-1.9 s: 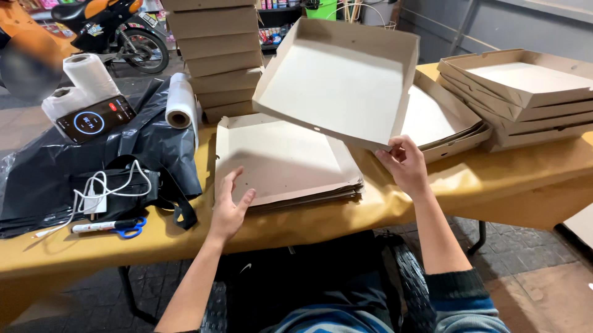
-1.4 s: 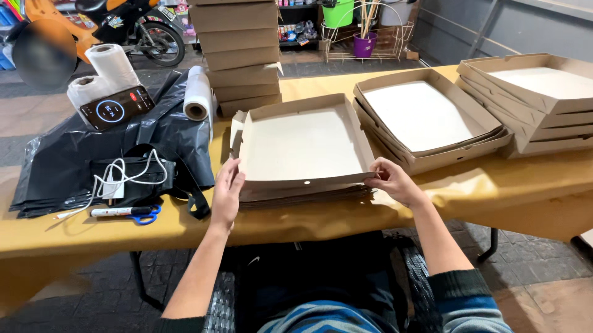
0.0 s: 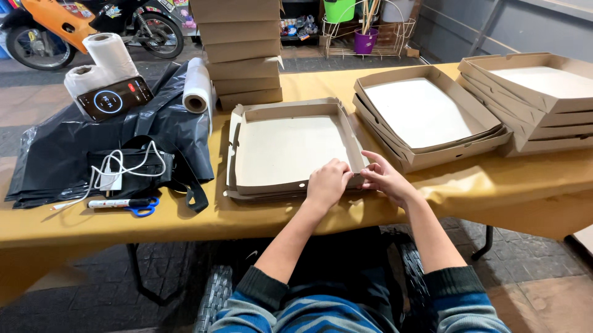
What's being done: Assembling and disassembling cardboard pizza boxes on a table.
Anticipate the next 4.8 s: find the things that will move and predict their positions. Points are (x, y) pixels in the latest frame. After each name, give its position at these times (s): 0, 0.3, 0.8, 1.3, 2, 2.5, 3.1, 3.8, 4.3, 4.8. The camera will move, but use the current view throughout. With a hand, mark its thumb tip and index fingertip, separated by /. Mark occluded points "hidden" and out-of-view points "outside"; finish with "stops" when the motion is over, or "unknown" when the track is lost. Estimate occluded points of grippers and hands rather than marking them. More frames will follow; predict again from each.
brown cardboard pizza box tray: (295, 148) (295, 147) (296, 148) (301, 146) (317, 147) (312, 144) (311, 148) (325, 158) (312, 146) (287, 138)
left hand: (352, 174)/(348, 176) (357, 173)/(350, 174) (334, 183)/(331, 176) (238, 184)/(248, 189) (284, 190)/(288, 190) (290, 200)/(298, 205) (299, 204)/(299, 202) (262, 197)/(265, 185) (263, 185)/(259, 182) (275, 176)/(264, 175)
right hand: (360, 172)/(363, 152) (359, 173)/(361, 154) (371, 174)/(364, 156) (381, 160)/(381, 150) (379, 147)/(390, 147) (362, 154)/(375, 148) (357, 160)/(374, 153) (393, 157)/(396, 145) (390, 146)/(381, 135) (365, 155)/(378, 134)

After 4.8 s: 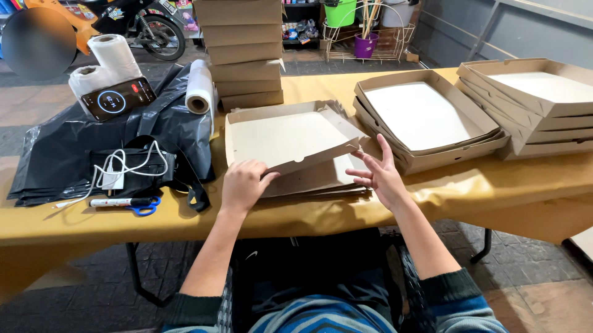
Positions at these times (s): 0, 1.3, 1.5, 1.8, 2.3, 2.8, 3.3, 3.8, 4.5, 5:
brown cardboard pizza box tray: (289, 139) (285, 148) (285, 147) (283, 146) (284, 147) (305, 146) (307, 149) stops
left hand: (277, 177)/(266, 175) (311, 194)/(315, 193) (313, 194)/(319, 190) (308, 195)/(317, 192) (316, 193)/(318, 187) (262, 171)/(268, 171) (245, 180)/(249, 189) (246, 182)/(256, 184) (246, 185)/(259, 192) (251, 186)/(258, 190)
right hand: (367, 156)/(379, 136) (326, 182)/(335, 177) (323, 184)/(334, 176) (322, 186)/(334, 176) (331, 185)/(338, 175) (376, 166)/(375, 155) stops

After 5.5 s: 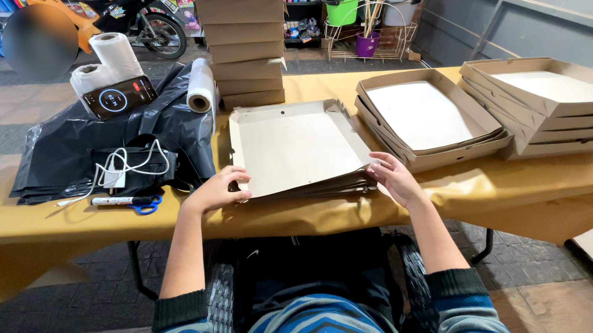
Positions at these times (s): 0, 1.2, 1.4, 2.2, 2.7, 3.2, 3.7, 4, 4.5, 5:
left hand: (249, 197)/(251, 181) (240, 187)/(242, 188) (240, 187)/(243, 186) (259, 201)/(255, 188) (308, 205)/(307, 196) (329, 215)/(328, 209) stops
right hand: (372, 165)/(372, 154) (371, 174)/(368, 161) (371, 176)/(368, 163) (360, 184)/(363, 171) (404, 149)/(405, 144) (410, 149)/(408, 146) (411, 144)/(407, 139) (422, 133)/(418, 127) (420, 138)/(428, 133) (427, 137)/(434, 127)

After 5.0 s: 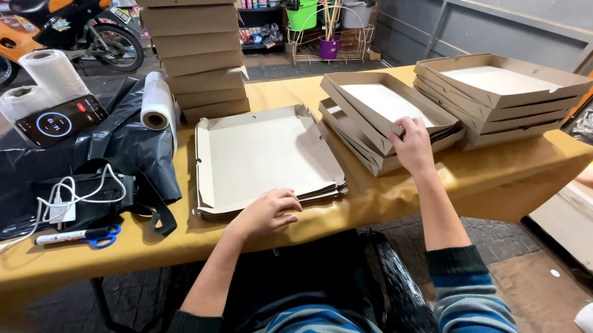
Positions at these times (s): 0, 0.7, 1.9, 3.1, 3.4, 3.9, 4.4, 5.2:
brown cardboard pizza box tray: (387, 104) (389, 106) (389, 108) (395, 95) (381, 83) (300, 109) (255, 150) (257, 156)
left hand: (299, 220)/(298, 213) (299, 222)/(300, 215) (341, 143)/(353, 122) (331, 136)/(333, 111) (327, 142)/(317, 112) (240, 174)/(206, 141) (248, 194)/(243, 184) (313, 175)/(311, 177)
right hand: (390, 136)/(395, 126) (390, 132)/(397, 115) (391, 138)/(401, 120) (421, 130)/(441, 117) (410, 139)/(430, 129) (351, 153)/(363, 147) (312, 182)/(321, 172) (321, 168)/(323, 154)

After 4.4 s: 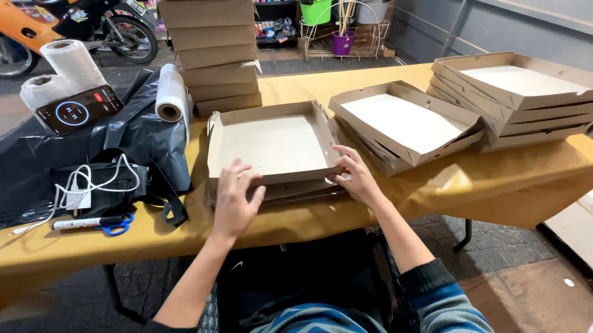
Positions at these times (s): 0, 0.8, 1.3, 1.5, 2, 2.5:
left hand: (264, 187)/(259, 177) (328, 171)/(326, 173) (329, 169)/(325, 172) (327, 168)/(324, 175) (327, 172)/(322, 175) (285, 184)/(279, 183)
right hand: (328, 177)/(337, 168) (337, 164)/(339, 150) (337, 167)/(340, 154) (337, 170)/(341, 154) (332, 173)/(336, 167) (349, 174)/(341, 170)

